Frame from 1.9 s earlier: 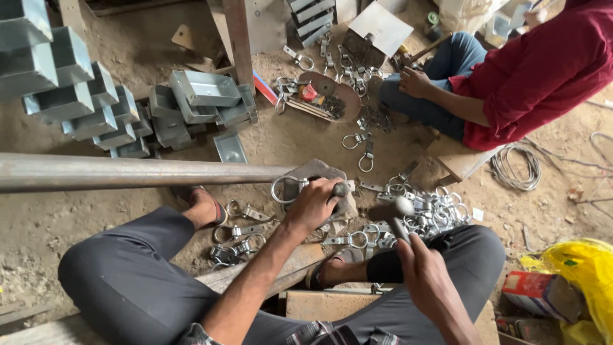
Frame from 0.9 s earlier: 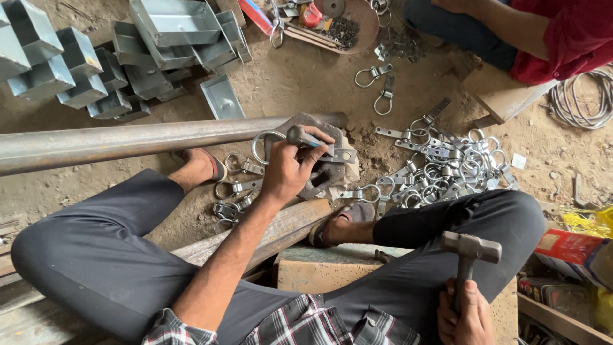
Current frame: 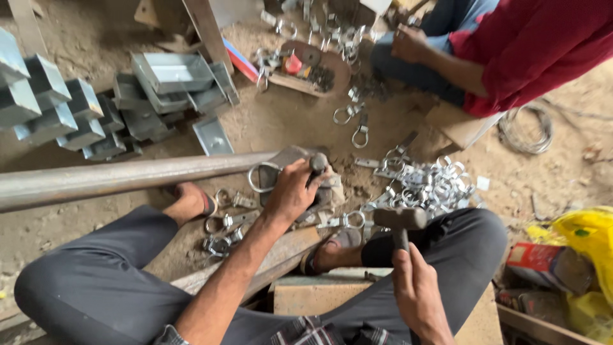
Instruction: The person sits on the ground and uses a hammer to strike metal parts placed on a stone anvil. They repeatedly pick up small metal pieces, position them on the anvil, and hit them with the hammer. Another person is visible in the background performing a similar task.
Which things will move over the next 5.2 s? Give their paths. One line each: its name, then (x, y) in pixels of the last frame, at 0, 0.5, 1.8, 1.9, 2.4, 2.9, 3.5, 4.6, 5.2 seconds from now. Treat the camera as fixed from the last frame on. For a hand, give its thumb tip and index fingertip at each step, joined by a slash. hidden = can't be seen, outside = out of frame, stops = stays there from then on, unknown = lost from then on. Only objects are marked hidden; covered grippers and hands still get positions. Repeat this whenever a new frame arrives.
small sledge hammer: (400, 234) (368, 177) (439, 273) (439, 272) (434, 273) (416, 253) (378, 183) (445, 265) (447, 262)
steel punch: (315, 170) (326, 165) (293, 170) (295, 170) (299, 171) (311, 174) (323, 176) (295, 170) (303, 177)
left hand: (329, 175)/(327, 164) (334, 173)/(332, 160) (306, 170)/(307, 165) (308, 172)/(309, 167) (313, 175)/(313, 172) (324, 178)/(320, 175) (331, 181)/(328, 169) (312, 172)/(310, 165) (316, 178)/(314, 172)
right hand: (405, 251)/(398, 259) (373, 213)/(374, 211) (456, 284)/(427, 299) (456, 282)/(426, 299) (453, 280)/(424, 301) (418, 270)/(405, 285) (370, 216)/(374, 224) (453, 278)/(431, 293) (453, 276)/(432, 292)

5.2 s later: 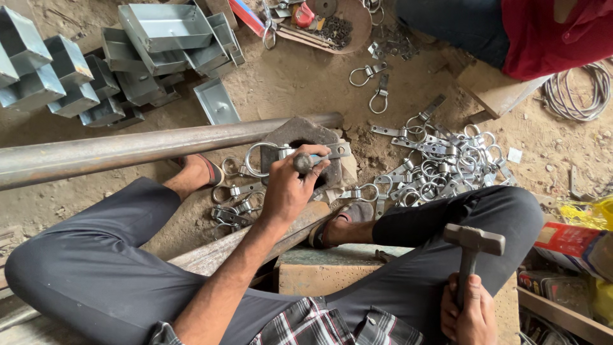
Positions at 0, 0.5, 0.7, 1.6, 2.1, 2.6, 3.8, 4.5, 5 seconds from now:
small sledge hammer: (469, 257) (407, 232) (525, 299) (475, 259) (471, 262) (471, 263) (476, 260) (473, 259) (471, 258)
steel punch: (312, 161) (328, 169) (328, 164) (279, 148) (282, 146) (285, 160) (320, 134) (312, 138) (317, 139)
metal strap with ring: (292, 154) (292, 154) (292, 154) (288, 145) (288, 148) (306, 153) (309, 160) (291, 166) (291, 166)
left hand: (327, 162)/(325, 155) (335, 169)/(338, 156) (332, 168)/(336, 154) (293, 152)/(295, 150) (287, 164)/(273, 143) (272, 144)/(281, 145) (329, 153)/(324, 137) (327, 145)/(319, 136) (332, 147)/(321, 136)
right hand: (475, 272)/(450, 287) (409, 255)/(407, 260) (419, 245)/(416, 240) (477, 281)/(451, 285) (474, 281)/(446, 287) (475, 279)/(448, 288) (477, 275)/(451, 288) (477, 273)/(449, 286) (472, 273)/(446, 286)

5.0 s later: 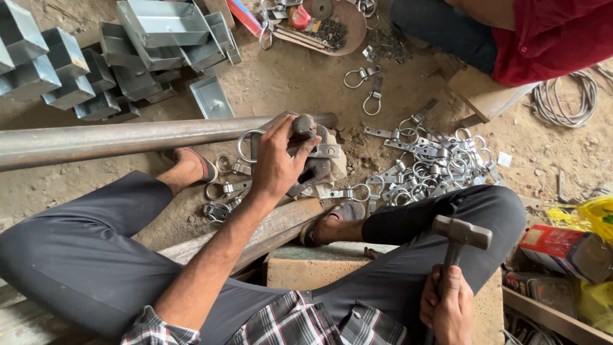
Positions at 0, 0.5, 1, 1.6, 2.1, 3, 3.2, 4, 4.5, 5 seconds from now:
small sledge hammer: (455, 249) (423, 215) (379, 145) (467, 265) (449, 254) (598, 227) (350, 147) (449, 260) (442, 255) (428, 237)
steel punch: (306, 131) (315, 132) (318, 135) (292, 128) (298, 131) (319, 141) (315, 142) (299, 143) (307, 144) (319, 149)
left hand: (320, 138)/(310, 128) (327, 141)/(320, 129) (331, 146)/(326, 134) (305, 136)/(304, 131) (312, 139)/(311, 134) (328, 146)/(323, 138) (328, 149)/(323, 137) (313, 147)/(312, 142) (320, 149)/(318, 144) (332, 155)/(327, 143)
right hand: (456, 264)/(431, 277) (426, 231)/(413, 248) (389, 184)/(387, 190) (468, 288)/(446, 289) (454, 273)/(433, 286) (490, 213)/(461, 207) (354, 180)/(360, 179) (449, 285)/(433, 283) (448, 275)/(425, 287) (426, 258)/(408, 262)

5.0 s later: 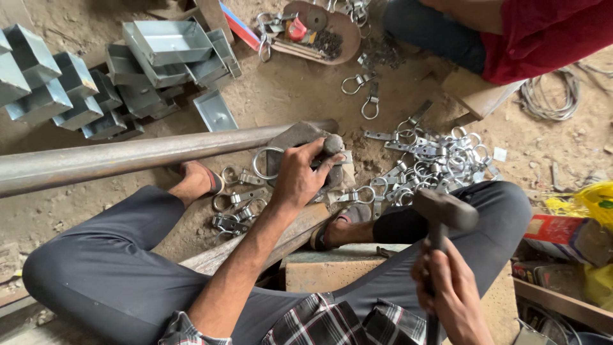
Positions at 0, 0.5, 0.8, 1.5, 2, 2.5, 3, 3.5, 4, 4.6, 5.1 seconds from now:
small sledge hammer: (440, 230) outside (394, 182) (450, 242) (447, 240) (477, 190) (414, 222) (436, 244) (436, 240) (433, 240) (409, 211)
steel punch: (328, 150) (336, 158) (336, 164) (314, 143) (322, 155) (334, 159) (337, 165) (283, 130) (301, 137) (318, 148) (329, 141)
metal strap with ring: (287, 163) (287, 163) (287, 163) (287, 163) (287, 163) (287, 163) (287, 163) (308, 153) (308, 162) (295, 160) (295, 160)
left hand: (341, 156)/(335, 145) (347, 163)/(342, 151) (346, 167)/(340, 151) (327, 145)/(326, 141) (334, 159)/(332, 151) (339, 165)/(339, 147) (336, 166)/(340, 150) (279, 128)/(296, 131) (304, 137)/(312, 138) (327, 152)/(328, 146) (338, 146)/(333, 131)
right hand: (439, 251)/(422, 255) (465, 201)/(452, 194) (398, 210)/(397, 227) (457, 260)/(438, 282) (453, 256)/(435, 282) (459, 226)/(449, 223) (418, 250)/(409, 260) (439, 266)/(427, 287) (439, 258)/(427, 284) (438, 259)/(426, 283) (413, 233)/(404, 254)

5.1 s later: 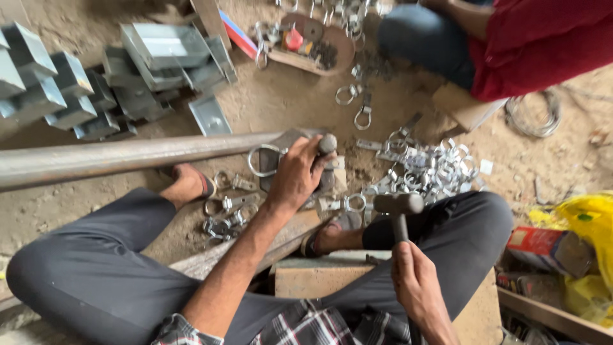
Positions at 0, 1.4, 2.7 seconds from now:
small sledge hammer: (399, 221) (447, 259) (384, 161)
steel punch: (324, 149) (301, 149) (324, 148)
left hand: (333, 155)/(328, 141) (313, 150)/(312, 146) (330, 154)/(328, 143)
right hand: (403, 243)/(393, 264) (453, 283)/(430, 286) (394, 208)/(401, 161)

